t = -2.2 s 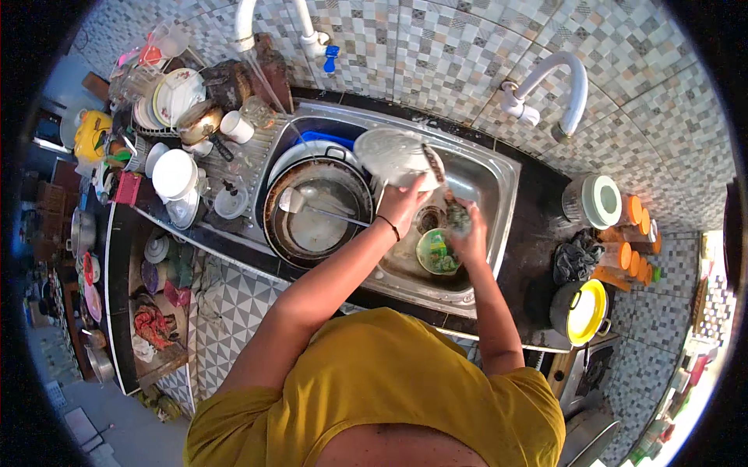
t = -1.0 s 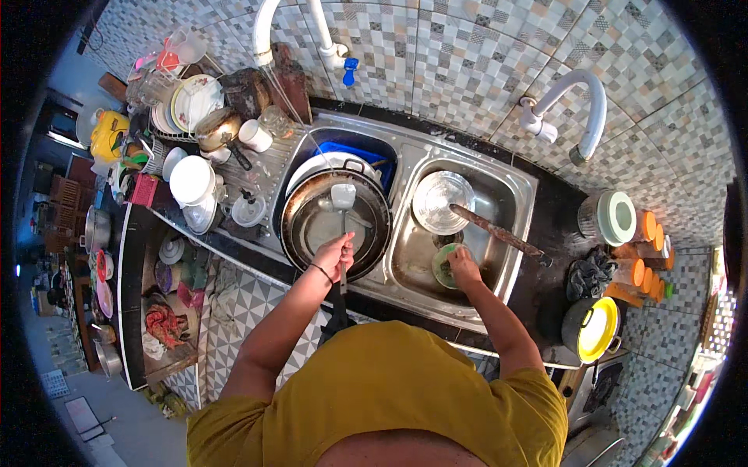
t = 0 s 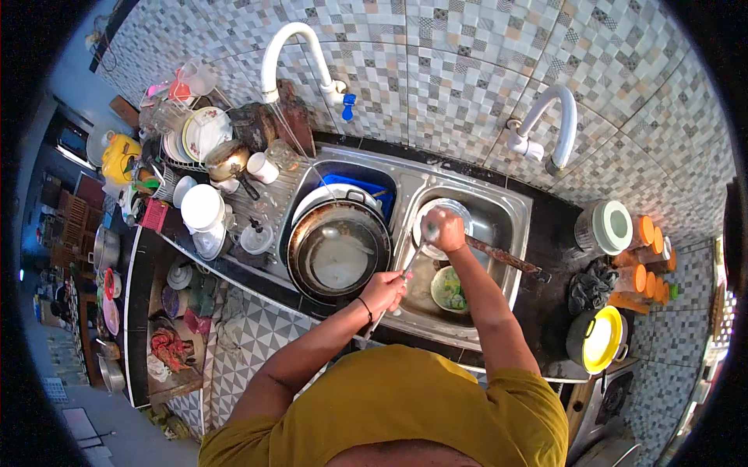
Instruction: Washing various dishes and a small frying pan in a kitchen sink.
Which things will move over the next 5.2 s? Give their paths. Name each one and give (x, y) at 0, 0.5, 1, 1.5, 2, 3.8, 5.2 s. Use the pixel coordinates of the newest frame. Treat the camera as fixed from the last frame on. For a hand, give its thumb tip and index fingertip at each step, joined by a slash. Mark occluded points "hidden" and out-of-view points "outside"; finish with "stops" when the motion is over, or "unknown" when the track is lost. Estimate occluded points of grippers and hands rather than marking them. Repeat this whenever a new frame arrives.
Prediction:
long metal spatula: (407, 269) (412, 261) (405, 259) (398, 253) (399, 253) (385, 228) (451, 221)
dark green scouring pad: (431, 229) (446, 212) (451, 217) (416, 219) (430, 218) (430, 263) (463, 221)
left hand: (404, 278)/(412, 278) (404, 277)/(414, 275) (390, 281)/(396, 266) (381, 278)/(385, 265) (381, 279)/(385, 267) (346, 186)/(358, 201) (344, 249)/(332, 241)
right hand: (425, 227)/(427, 215) (442, 206)/(446, 207) (450, 200)/(446, 203) (412, 216)/(418, 209) (426, 211)/(427, 212) (416, 260)/(419, 259) (463, 226)/(461, 209)

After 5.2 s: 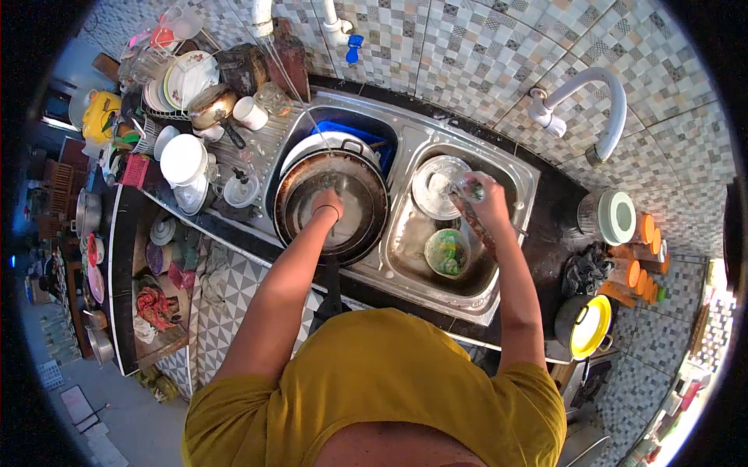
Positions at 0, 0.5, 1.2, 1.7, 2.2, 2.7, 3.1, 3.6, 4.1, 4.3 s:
long metal spatula: (460, 187) (485, 220) stops
dark green scouring pad: (472, 188) (393, 196) (419, 185) (441, 214) (448, 241) (443, 244) (443, 247) (442, 246) (449, 208) (426, 158)
small metal spoon: hidden (383, 198) (403, 195) (418, 214) (432, 209) (432, 209) (432, 209) (432, 209) hidden hidden
small frying pan with black handle: (332, 214) (332, 214) (332, 214) (332, 214) (332, 214) (334, 214) (316, 217) (304, 197) (381, 163) (438, 182)
left hand: (340, 202)/(327, 193) (380, 207)/(380, 213) (403, 206)/(404, 206) (389, 223)/(390, 219) (326, 279)/(323, 293) (327, 263)/(334, 272) (299, 258)/(303, 266) (276, 270)/(270, 276) (334, 230)/(336, 247) (390, 238)/(388, 256)
right hand: (471, 194)/(472, 176) (385, 189)/(389, 182) (440, 163)/(431, 163) (438, 189)/(431, 197) (442, 240)/(453, 225) (433, 250)/(434, 239) (438, 259)/(435, 244) (438, 252)/(437, 237) (454, 211)/(455, 201) (429, 161)/(433, 147)

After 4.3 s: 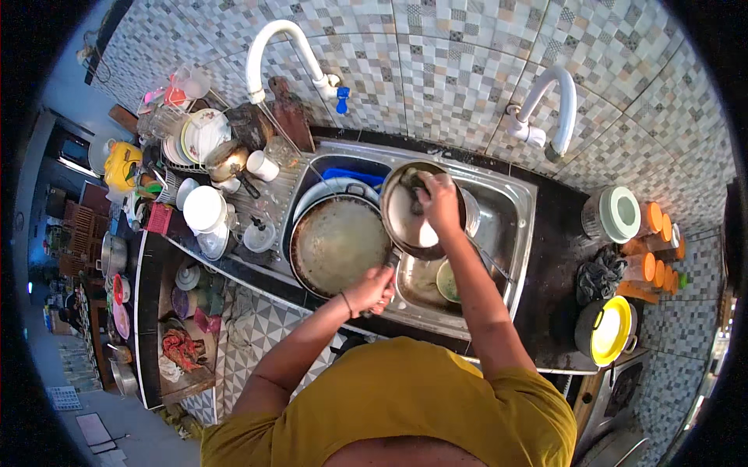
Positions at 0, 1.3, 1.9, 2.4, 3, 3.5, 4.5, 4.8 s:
dark green scouring pad: (417, 190) (418, 230) (436, 187) (425, 191) (439, 196) (450, 207) (441, 226) (404, 237)
small frying pan with black handle: (422, 209) (433, 209) (444, 221) (440, 207) (432, 202) (424, 202) (430, 214) (433, 207)
left hand: (392, 269)/(392, 285) (403, 269)/(401, 284) (410, 282)/(403, 291) (404, 274)/(399, 283) (400, 269)/(396, 281) (397, 267)/(394, 280) (399, 277)/(394, 288) (401, 276)/(395, 286)
right hand: (421, 193)/(423, 179) (430, 246)/(418, 231) (435, 194)/(437, 179) (447, 206)/(445, 190) (434, 213)/(437, 191) (445, 216)/(447, 203) (447, 234)/(446, 218) (421, 243)/(415, 225)

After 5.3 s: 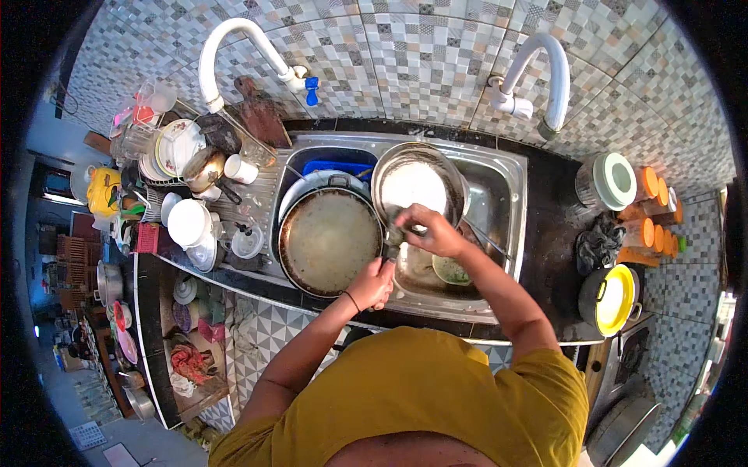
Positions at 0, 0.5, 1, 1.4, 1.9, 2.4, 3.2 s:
dark green scouring pad: (396, 225) (402, 233) (432, 259) (426, 258) (485, 243) (495, 210) (457, 258)
small frying pan with black handle: (417, 191) (422, 198) (442, 197) (425, 205) (461, 200) (447, 200) (440, 203)
left hand: (394, 265)/(391, 278) (403, 262)/(404, 278) (420, 254)/(428, 274) (436, 274)/(427, 279) (356, 287)/(359, 289) (323, 305)/(324, 303) (318, 299)/(319, 298)
right hand: (415, 234)/(407, 219) (415, 234)/(408, 223) (439, 246)/(425, 256) (424, 258)/(423, 261) (486, 255)/(499, 231) (500, 225)/(496, 197) (457, 266)/(457, 246)

